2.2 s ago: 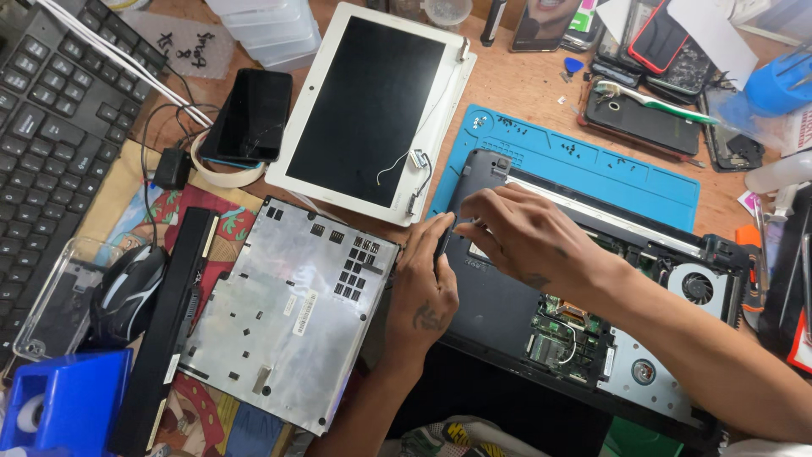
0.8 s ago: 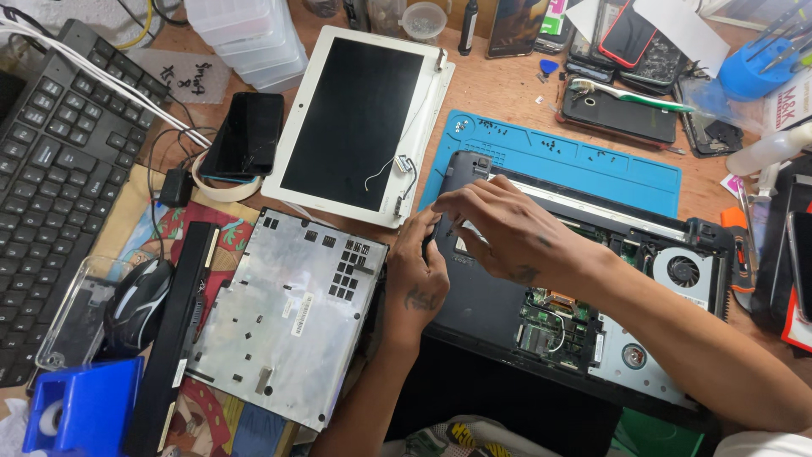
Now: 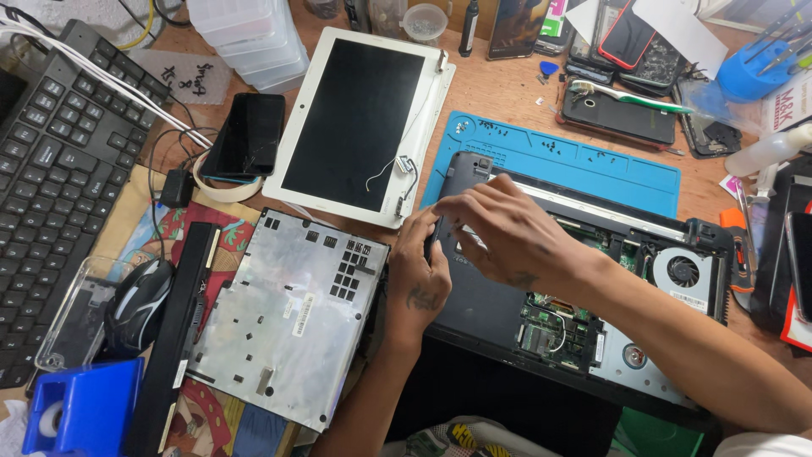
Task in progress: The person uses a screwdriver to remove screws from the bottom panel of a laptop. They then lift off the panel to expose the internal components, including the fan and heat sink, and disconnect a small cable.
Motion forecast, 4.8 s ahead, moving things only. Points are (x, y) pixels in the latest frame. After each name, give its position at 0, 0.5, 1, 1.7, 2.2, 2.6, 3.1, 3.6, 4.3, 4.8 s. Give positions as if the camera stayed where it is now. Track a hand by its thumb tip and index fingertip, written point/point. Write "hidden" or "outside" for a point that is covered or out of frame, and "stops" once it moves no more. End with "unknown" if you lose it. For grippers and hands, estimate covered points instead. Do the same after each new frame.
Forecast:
red-capped precision screwdriver: hidden hidden hidden hidden hidden (467, 208) (498, 194) (563, 219) (579, 297) (676, 158)
left hand: (434, 244)/(437, 204) (446, 244)/(443, 204) (450, 244)/(444, 203) (447, 244)/(442, 203) (446, 244)/(440, 202) (449, 243)/(445, 208) (457, 239)/(455, 235) (485, 266)/(481, 258) (542, 297)/(553, 298) (459, 241)/(462, 228)
right hand: (455, 236)/(441, 206) (457, 239)/(443, 197) (453, 229)/(447, 189) (456, 234)/(443, 188) (471, 232)/(436, 186) (469, 228)/(444, 176) (485, 216)/(479, 156) (562, 242)/(543, 190) (562, 305)/(553, 288) (662, 168)/(665, 163)

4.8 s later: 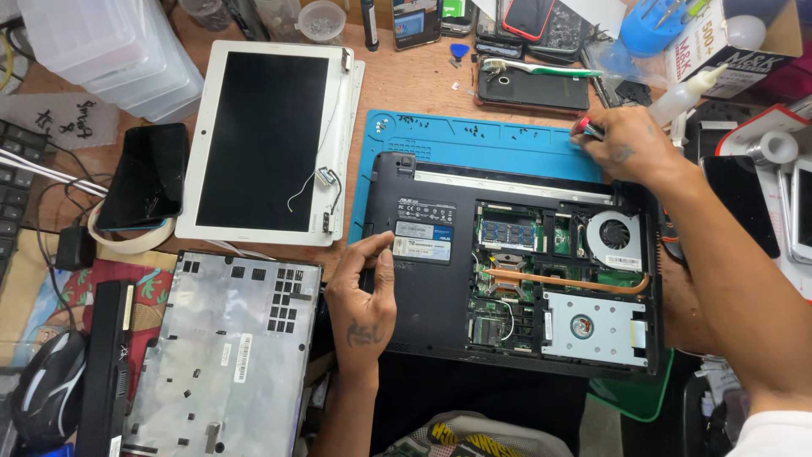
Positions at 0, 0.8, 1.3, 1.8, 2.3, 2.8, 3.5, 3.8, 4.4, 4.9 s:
red-capped precision screwdriver: (589, 129) (589, 128) (623, 174) (517, 274) (502, 271) (491, 274) (488, 277) (485, 282) (493, 277) (495, 278)
left hand: (389, 251)/(391, 237) (378, 252)/(378, 233) (379, 260)/(380, 238) (378, 263)/(380, 237) (378, 264)/(380, 238) (378, 265)/(382, 239) (377, 264)/(381, 239) (383, 267)/(390, 240) (453, 277)/(469, 251) (452, 276)/(470, 251)
right hand: (579, 142)/(581, 136) (577, 134)/(580, 132) (594, 176)/(589, 187) (494, 289)/(494, 244) (482, 285)/(482, 241) (473, 285)/(490, 259) (467, 294)/(481, 261) (482, 295)/(477, 274) (495, 288)/(489, 266) (486, 290)/(487, 265)

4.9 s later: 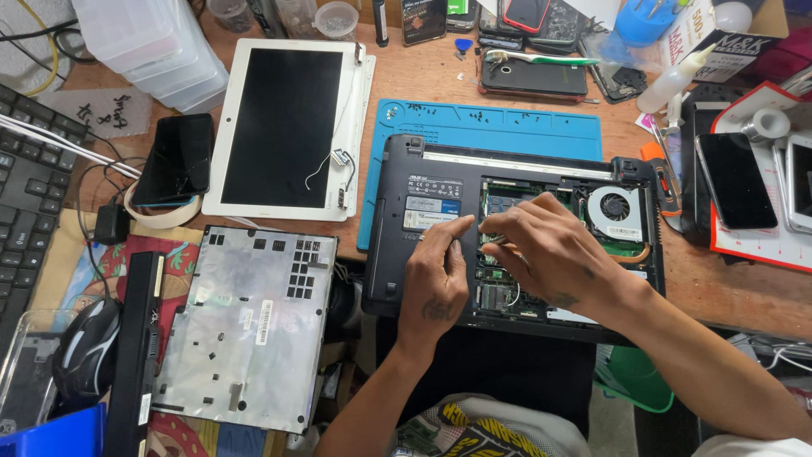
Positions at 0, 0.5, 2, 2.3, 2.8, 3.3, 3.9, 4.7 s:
red-capped precision screwdriver: (495, 240) (494, 237) (496, 234) (498, 237) (499, 234) (517, 227) (505, 238) (484, 251)
left hand: (455, 243)/(472, 219) (454, 242)/(471, 219) (452, 243)/(469, 217) (452, 244)/(469, 218) (452, 244)/(470, 220) (484, 255)/(475, 236) (467, 239)/(471, 239) (464, 242)/(473, 249)
right hand: (487, 253)/(487, 226) (478, 253)/(487, 226) (493, 252)/(477, 206) (489, 250)/(480, 207) (490, 251)/(481, 207) (501, 249)/(501, 195) (504, 243)/(491, 211) (478, 255)/(472, 244)

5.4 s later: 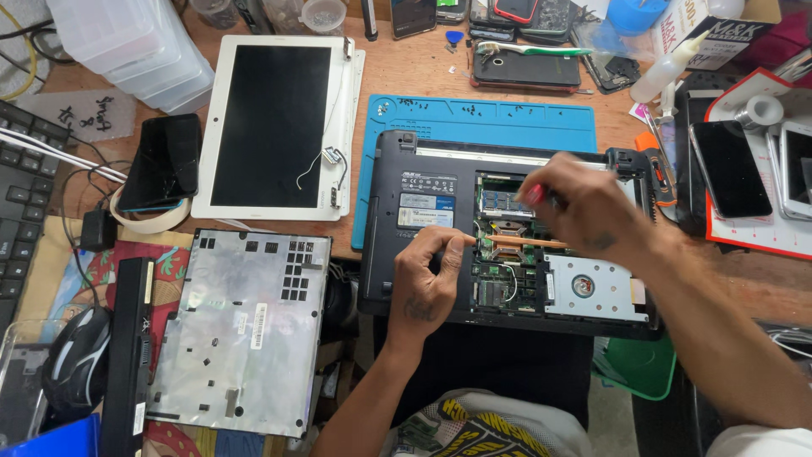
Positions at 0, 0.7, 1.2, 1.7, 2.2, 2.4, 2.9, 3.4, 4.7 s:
red-capped precision screwdriver: (538, 194) (583, 103) (598, 93) (479, 177) (432, 228) (412, 238) (374, 239) (331, 189) (363, 188)
black Asus laptop: (510, 234) (510, 234) (510, 234) (510, 234) (510, 234) (510, 234) (510, 234) (503, 251) (502, 254)
silver laptop bottom panel: (241, 331) (241, 331) (241, 331) (241, 331) (241, 331) (241, 331) (221, 327) stops
left hand: (461, 238)/(470, 242) (388, 240)/(395, 230) (371, 248)/(376, 233) (378, 288)/(340, 256) (362, 282)/(350, 258) (363, 286)/(351, 259) (353, 295)/(327, 245) (340, 285)/(324, 264) (330, 298)/(309, 280)
right hand: (528, 203)/(527, 192) (574, 113)/(582, 108) (580, 99)/(590, 96) (468, 185)/(465, 176) (432, 233)/(423, 221) (414, 246)/(405, 232) (375, 244)/(362, 230) (323, 200)/(334, 191) (370, 185)/(354, 188)

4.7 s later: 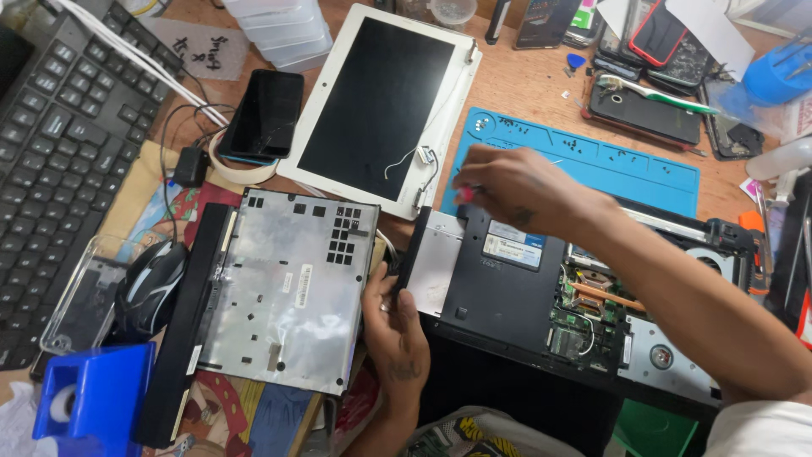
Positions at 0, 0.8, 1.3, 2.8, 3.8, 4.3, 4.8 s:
red-capped precision screwdriver: (467, 194) (740, 210) (748, 212) (423, 190) (439, 183) (433, 186) (471, 174)
silver optical drive: (430, 263) (433, 262) (445, 268) (434, 261) (419, 254) (411, 250) (428, 260)
black Asus laptop: (586, 294) (584, 285) (595, 290) (602, 289) stops
left hand: (406, 295)/(382, 269) (439, 312)/(439, 300) (455, 315)/(454, 310) (422, 295)/(428, 307) (385, 283)/(403, 285) (386, 294)/(403, 283) (389, 298)/(425, 317)
right hand: (475, 194)/(457, 192) (719, 215)/(725, 203) (727, 227)/(747, 219) (434, 179)/(418, 175) (453, 178)/(434, 166) (418, 216)/(417, 196) (445, 204)/(450, 210)

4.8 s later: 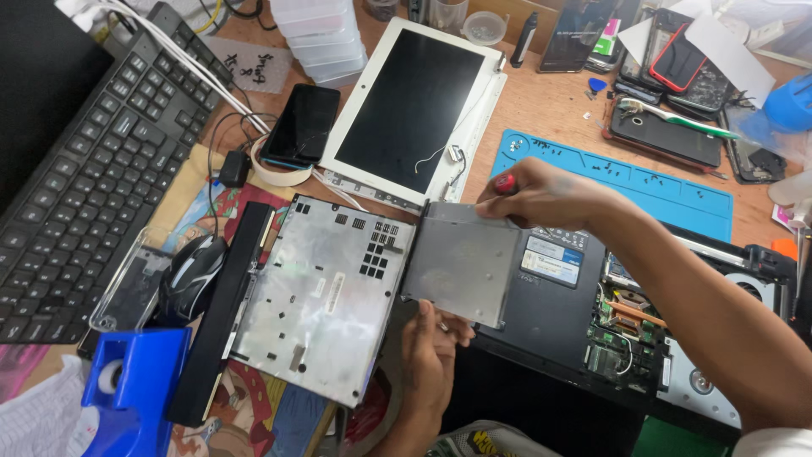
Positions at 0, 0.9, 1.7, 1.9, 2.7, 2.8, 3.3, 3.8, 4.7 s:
red-capped precision screwdriver: (505, 185) (350, 250) (402, 222) (402, 225) (803, 268) outside outside outside (573, 354)
silver optical drive: (462, 264) (316, 309) (323, 312) stops
left hand: (421, 302)/(455, 323) (437, 349)/(463, 352) (427, 327)/(427, 314) (427, 334)/(425, 323) (532, 220)/(537, 212) (549, 212)/(556, 206) (544, 237)/(564, 229) (557, 287)/(581, 283) (456, 304)/(505, 294)
right hand: (480, 213)/(483, 220) (342, 264)/(348, 252) (403, 229)/(414, 227) (409, 232)/(417, 232) (776, 268)/(760, 257) outside/(795, 266) outside outside/(773, 356) (535, 360)/(580, 324)

